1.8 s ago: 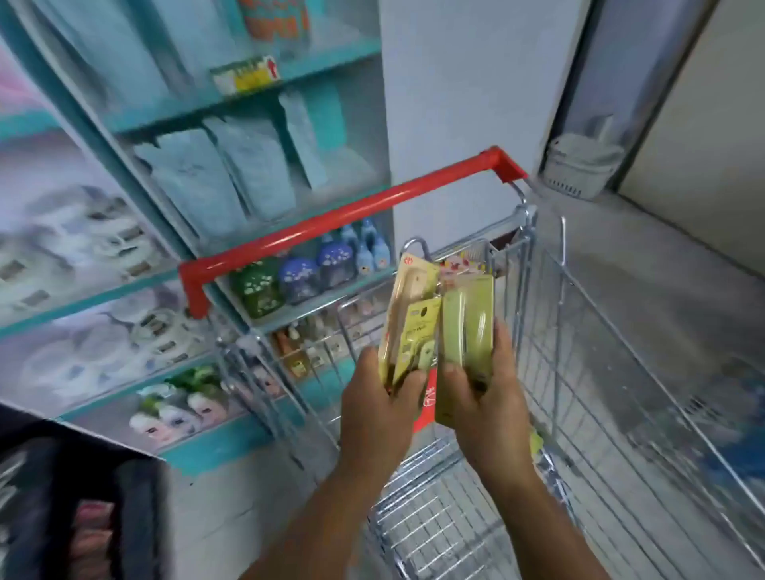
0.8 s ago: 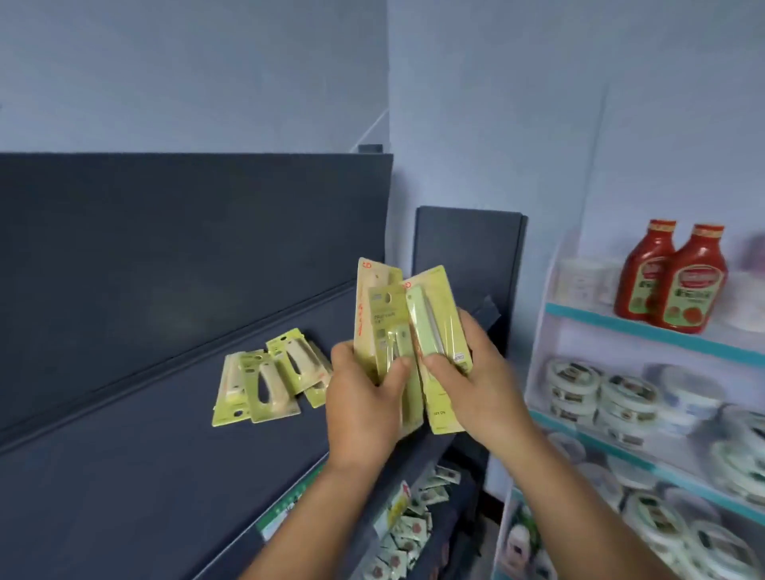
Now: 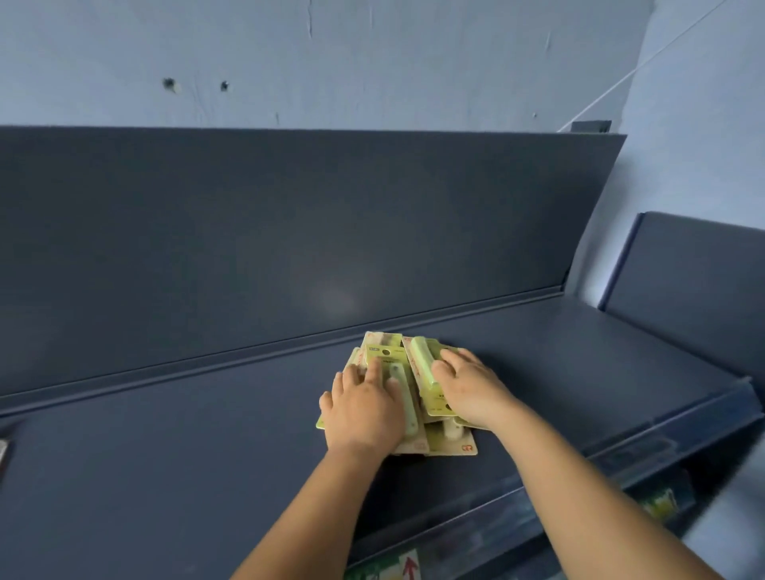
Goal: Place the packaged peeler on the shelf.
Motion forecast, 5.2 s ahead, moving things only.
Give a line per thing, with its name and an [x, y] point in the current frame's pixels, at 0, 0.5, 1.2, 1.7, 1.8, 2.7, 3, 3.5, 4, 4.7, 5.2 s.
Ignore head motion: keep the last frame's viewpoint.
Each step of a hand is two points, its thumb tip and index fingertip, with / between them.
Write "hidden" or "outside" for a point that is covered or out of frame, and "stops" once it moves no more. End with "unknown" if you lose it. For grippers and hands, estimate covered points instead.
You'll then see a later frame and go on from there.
bunch of yellow peeler packs: [428, 371] [449, 375] stops
left hand: [387, 374]/[374, 353] [438, 408]/[417, 363] outside unknown
right hand: [436, 356]/[440, 343] [465, 396]/[479, 352] unknown

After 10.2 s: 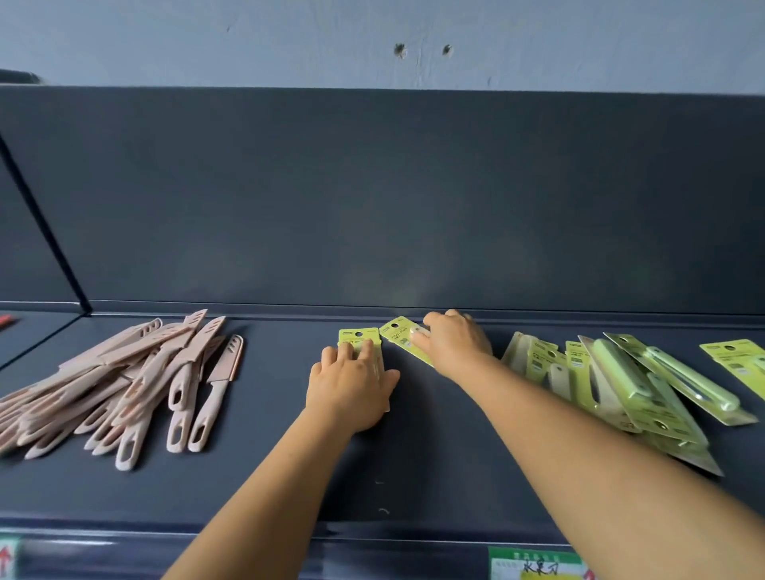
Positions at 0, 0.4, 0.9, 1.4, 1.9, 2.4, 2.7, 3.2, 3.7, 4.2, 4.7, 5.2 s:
packaged green peeler: [360, 353] [392, 347] [395, 339] [396, 351] stops
packaged beige peeler: [412, 338] [433, 363] [436, 345] [447, 352] stops
packaged beige peeler: [521, 356] [521, 356] [521, 356] [533, 363] [545, 370] [564, 405] [539, 372] [491, 347] stops
packaged beige peeler: hidden [553, 377] [553, 377] [545, 385] [614, 404] [632, 397] [600, 391] [528, 352] [542, 345] stops
packaged beige peeler: hidden hidden hidden hidden hidden hidden [684, 384] [684, 384] [684, 384] [646, 359] [591, 354] [623, 346]
packaged green peeler: [628, 378] [628, 378] [628, 378] [628, 378] [628, 378] [628, 378] [628, 378] [628, 378] [628, 378] [647, 361] [617, 354] [601, 345]
left hand: [393, 364]/[369, 338] [415, 360]/[398, 330] [421, 353]/[412, 328] [463, 352]/[452, 313] [540, 373]/[535, 348] [548, 384]/[575, 368] [598, 415]/[562, 365] [502, 379]/[511, 340] [563, 379]/[561, 332] [719, 420]/[667, 363] [591, 386]/[590, 340] [636, 358]/[651, 294]
right hand: [419, 328]/[429, 328] [423, 370]/[433, 347] [431, 355]/[439, 324] [479, 347]/[481, 321] [609, 384]/[583, 375] [643, 379]/[590, 355] [611, 378]/[578, 353] [546, 346]/[528, 324] [577, 329]/[561, 309] [702, 363]/[691, 335] [676, 363]/[658, 334] [680, 348]/[656, 286]

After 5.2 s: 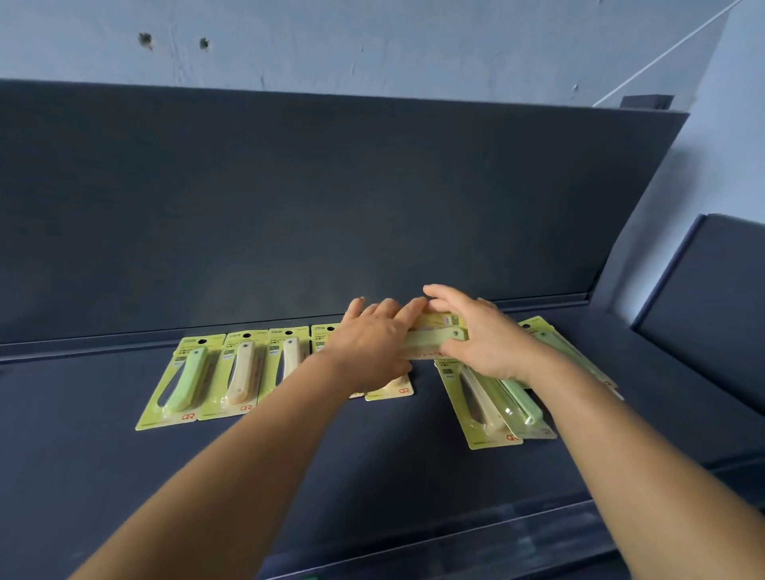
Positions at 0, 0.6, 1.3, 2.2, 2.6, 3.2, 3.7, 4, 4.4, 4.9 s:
packaged green peeler: [497, 354] [497, 354] [497, 354] [497, 354] [506, 323] [526, 344] [526, 344] [531, 330] [538, 328] [533, 324]
stack of packaged green peelers: [571, 353] [571, 353] [571, 353] [571, 353] [571, 353] [556, 340] [562, 322] [596, 338] stops
packaged beige peeler: [477, 403] [447, 382] [436, 353] stops
packaged green peeler: [428, 338] [369, 323] [376, 323] [445, 323] [436, 317] [505, 316] [514, 313] [513, 313] [530, 317] [525, 324]
packaged green peeler: [521, 404] [521, 404] [434, 333] [482, 345] [463, 347] [464, 337] [465, 327] stops
left hand: [411, 355]/[423, 291] [376, 338]/[357, 300] [388, 340]/[366, 304] [451, 339]/[426, 304] [441, 335]/[415, 301] [509, 333]/[483, 313] [521, 334]/[492, 306] [520, 334]/[488, 310] [543, 338]/[504, 324] [532, 357]/[501, 316]
right hand: [442, 340]/[422, 283] [451, 355]/[434, 331] [429, 342]/[438, 320] [505, 341]/[496, 338] [472, 345]/[472, 338] [564, 347]/[550, 317] [549, 328]/[549, 305] [543, 351]/[521, 329] [553, 350]/[531, 329] [541, 339]/[523, 323]

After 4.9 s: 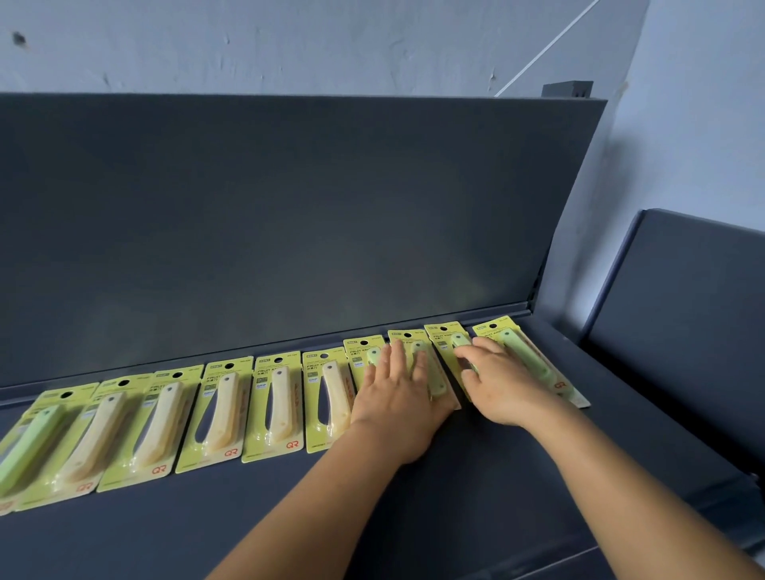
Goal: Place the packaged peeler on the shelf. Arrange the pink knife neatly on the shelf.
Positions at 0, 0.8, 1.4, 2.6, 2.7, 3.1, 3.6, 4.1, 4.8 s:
stack of packaged green peelers: [528, 359] [528, 359] [513, 353] [525, 336] [517, 329] [540, 344] [540, 344] [540, 344] hidden
left hand: [450, 390]/[420, 341] [405, 396]/[391, 348] [513, 399]/[510, 345] [530, 374]/[512, 328] [523, 375]/[492, 324] [473, 400]/[445, 346] [466, 394]/[445, 346] [300, 422]/[300, 363] outside
right hand: [465, 365]/[450, 345] [436, 367]/[425, 342] [526, 361]/[522, 338] [545, 338]/[538, 323] [520, 340]/[511, 316] [472, 373]/[457, 339] [473, 372]/[462, 339] [319, 406]/[320, 360] outside

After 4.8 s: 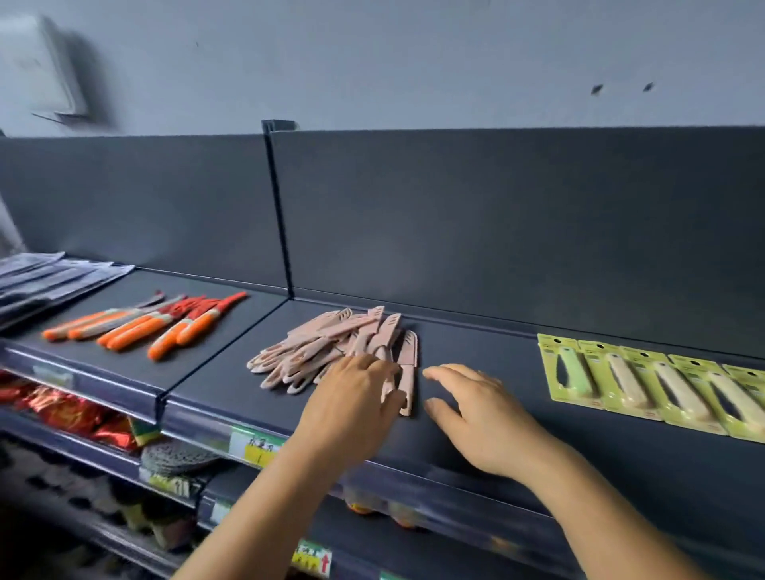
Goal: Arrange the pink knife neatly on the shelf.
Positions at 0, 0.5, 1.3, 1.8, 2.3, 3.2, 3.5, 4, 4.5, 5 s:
pile of pink knives: [335, 347] [359, 359] [413, 361] [393, 354] stops
pink knife: hidden hidden [308, 319] [278, 330] [279, 317] [285, 319] [286, 320] [285, 314] stops
pink knife: hidden hidden [324, 341] [312, 328] [290, 318] [263, 315] [260, 306] stops
pink knife: hidden hidden hidden hidden hidden [215, 289] [215, 289] [254, 310] [202, 286] [209, 284]
left hand: [401, 385]/[400, 365] [306, 333]/[306, 336] [301, 338]/[313, 341] [275, 338]/[296, 327] [263, 333]/[281, 316] [280, 329]/[299, 309] [283, 325]/[305, 305] [290, 340]/[309, 324] [289, 341]/[305, 306] [303, 350]/[322, 325]
right hand: [424, 390]/[416, 359] [299, 340]/[300, 312] [341, 332]/[339, 325] [313, 342]/[322, 335] [315, 338]/[316, 332] [293, 333]/[301, 334] [299, 323]/[313, 324] [352, 349]/[357, 346] [304, 318]/[304, 315] [328, 340]/[345, 323]

